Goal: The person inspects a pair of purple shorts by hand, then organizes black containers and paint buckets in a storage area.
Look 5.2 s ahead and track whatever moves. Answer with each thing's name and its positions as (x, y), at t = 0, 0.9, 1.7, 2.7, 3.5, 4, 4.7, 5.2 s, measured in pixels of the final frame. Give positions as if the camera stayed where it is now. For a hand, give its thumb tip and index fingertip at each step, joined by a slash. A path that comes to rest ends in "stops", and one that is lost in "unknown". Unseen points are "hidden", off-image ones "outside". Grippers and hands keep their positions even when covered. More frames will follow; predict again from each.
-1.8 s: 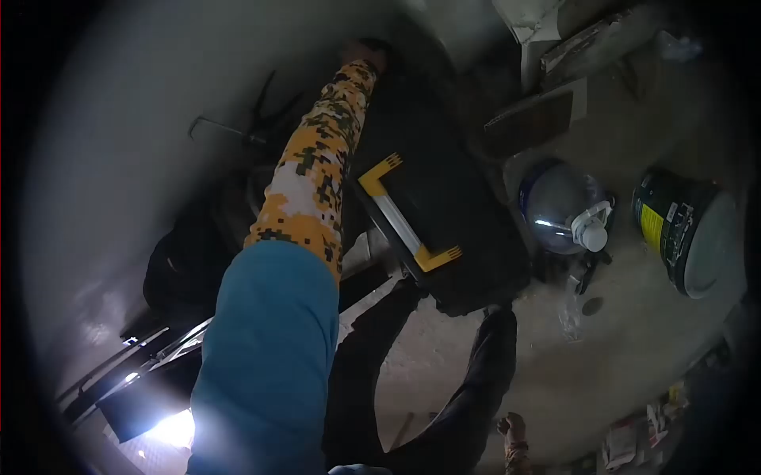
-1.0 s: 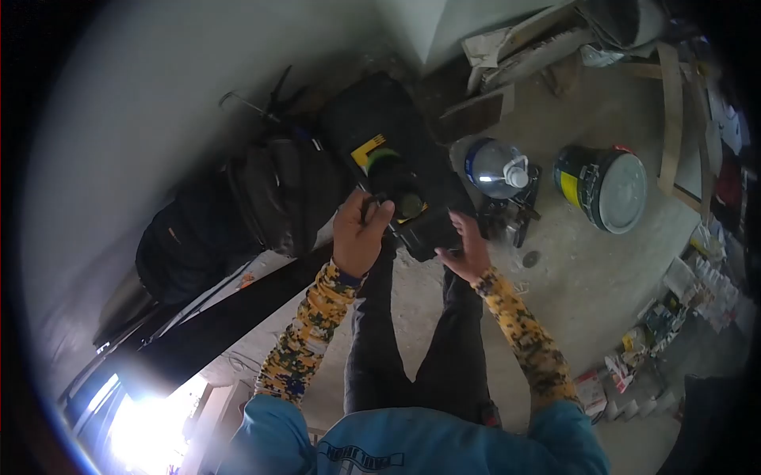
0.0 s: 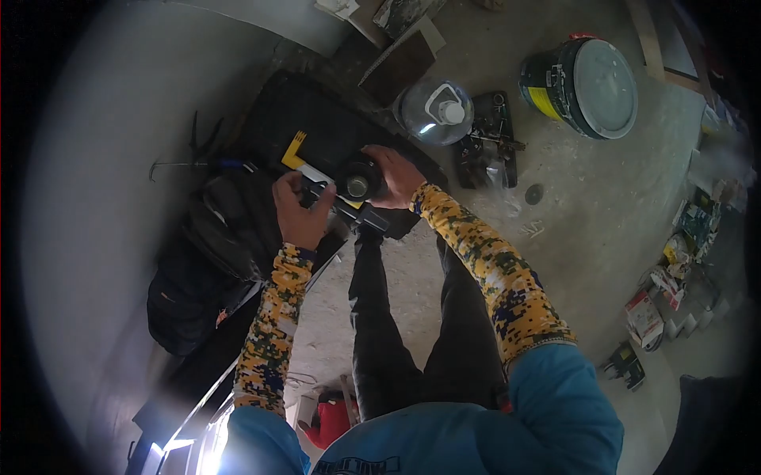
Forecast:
black flask lid: (357, 186) (367, 175) (353, 179) hidden hidden hidden hidden hidden
left hand: (325, 187)/(311, 179) (371, 214)/(367, 169) (367, 192)/(333, 168) (430, 123)/(441, 107) (449, 125)/(444, 121) (453, 144)/(444, 120) (455, 142)/(437, 117) (453, 133)/(433, 113)
right hand: (373, 195)/(366, 149) (366, 206)/(369, 154) (366, 203)/(373, 155) (473, 130)/(476, 118) (496, 241)/(498, 231) (488, 242)/(491, 234) (450, 150)/(482, 114) (436, 138)/(472, 106)

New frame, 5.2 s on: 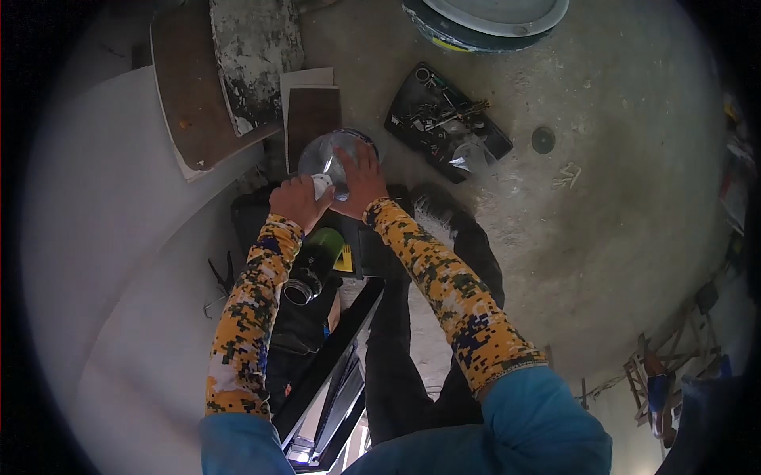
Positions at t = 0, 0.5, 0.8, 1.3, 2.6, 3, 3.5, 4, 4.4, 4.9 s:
large clear water jug with blue label: (335, 165) (340, 159) (344, 160) (342, 164) (313, 254) (378, 443) (375, 366) (391, 316) (401, 307) (402, 311)
left hand: (332, 191)/(305, 189) (296, 176)/(319, 197) (328, 188)/(303, 183) (307, 181)/(312, 199) (306, 291)/(338, 314) unknown
right hand: (331, 200)/(337, 146) (330, 202)/(345, 143) (333, 204)/(344, 144) (335, 205)/(344, 144) (464, 257)/(468, 243) (480, 287)/(473, 273) (464, 289)/(457, 271) (493, 280)/(481, 259) (517, 262)/(494, 252) (507, 289)/(495, 268)

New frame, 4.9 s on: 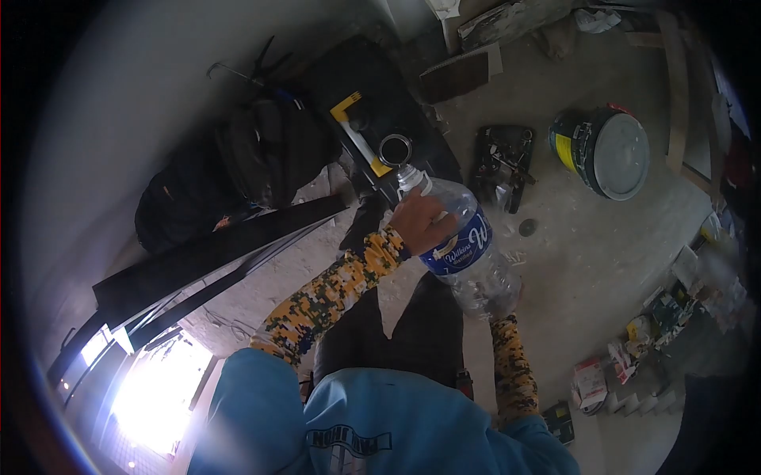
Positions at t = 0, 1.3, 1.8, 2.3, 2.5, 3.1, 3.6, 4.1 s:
large clear water jug with blue label: (461, 243) (462, 245) (461, 245) (459, 245) (461, 243) (482, 220) (491, 117) (479, 124)
left hand: (449, 221)/(445, 221) (453, 217)/(442, 217) (449, 219)/(454, 215) (448, 217)/(452, 213) (447, 220)/(449, 214) (573, 315)/(559, 309) (532, 143)/(522, 148) (518, 125)/(509, 132)
right hand: (509, 281)/(498, 266) (523, 285)/(503, 272) (520, 285)/(504, 269) (524, 283)/(504, 269) (520, 280)/(501, 265) (507, 255)/(496, 250) (488, 272)/(488, 270) (489, 261)/(487, 258)

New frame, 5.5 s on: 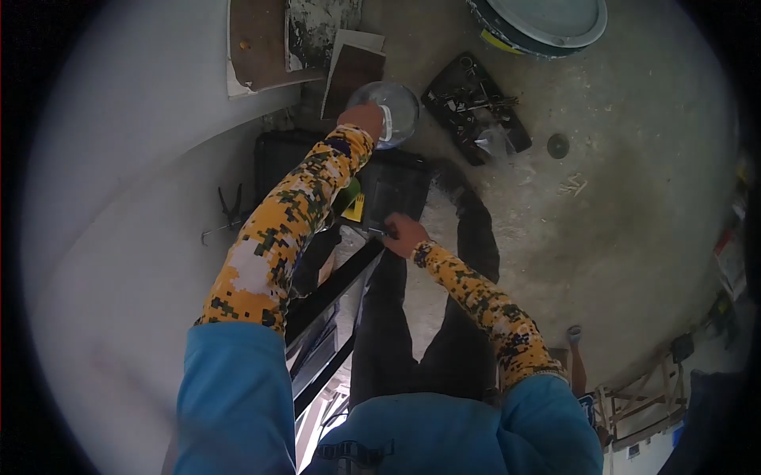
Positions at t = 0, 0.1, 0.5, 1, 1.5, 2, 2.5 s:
black and green metal flask: (342, 199) (342, 199) (330, 210) (332, 208) (304, 209) (232, 245) (214, 264)
black flask lid: (308, 194) (308, 194) (308, 194) (297, 184) (341, 205) (342, 208) (345, 196)
left hand: (374, 131)/(365, 116) (371, 132)/(365, 114) (310, 170)/(300, 157) (300, 194)/(280, 178) (335, 208)/(319, 197) (341, 211)/(332, 208) (342, 200)/(333, 199)
right hand: (386, 240)/(389, 218) (360, 236)/(359, 205) (341, 223)/(329, 186) (324, 231)/(310, 180) (269, 196)/(253, 162) (189, 250)/(169, 246) (178, 284)/(162, 293)

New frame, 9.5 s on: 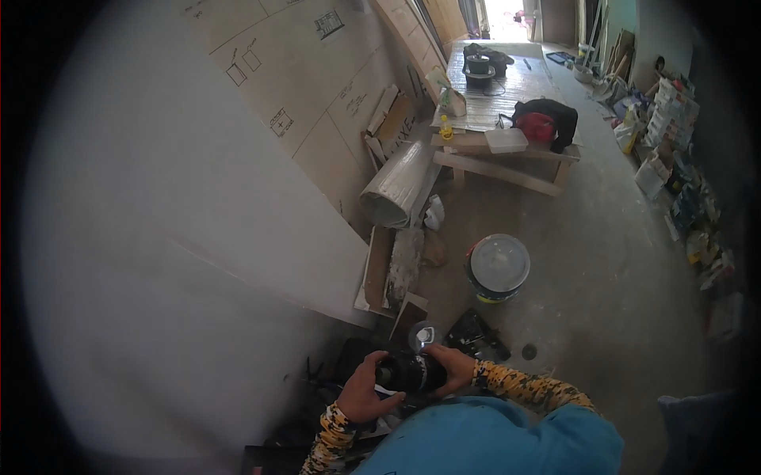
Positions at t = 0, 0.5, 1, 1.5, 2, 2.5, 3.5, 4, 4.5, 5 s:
black and green metal flask: (415, 372) (410, 377) (417, 373) (415, 380) (413, 387) (432, 419) outside (576, 405) (655, 324) (660, 318)
black flask lid: (388, 374) (387, 373) (396, 374) (389, 379) (390, 382) (416, 426) outside (565, 403) (685, 315) (687, 306)
left hand: (403, 395)/(385, 354) (409, 384)/(381, 351) (407, 397)/(394, 352) (406, 389)/(375, 362) (413, 389)/(381, 365) (428, 442)/(415, 404) outside (594, 440)/(604, 401) (691, 333)/(683, 298) (690, 324)/(685, 289)

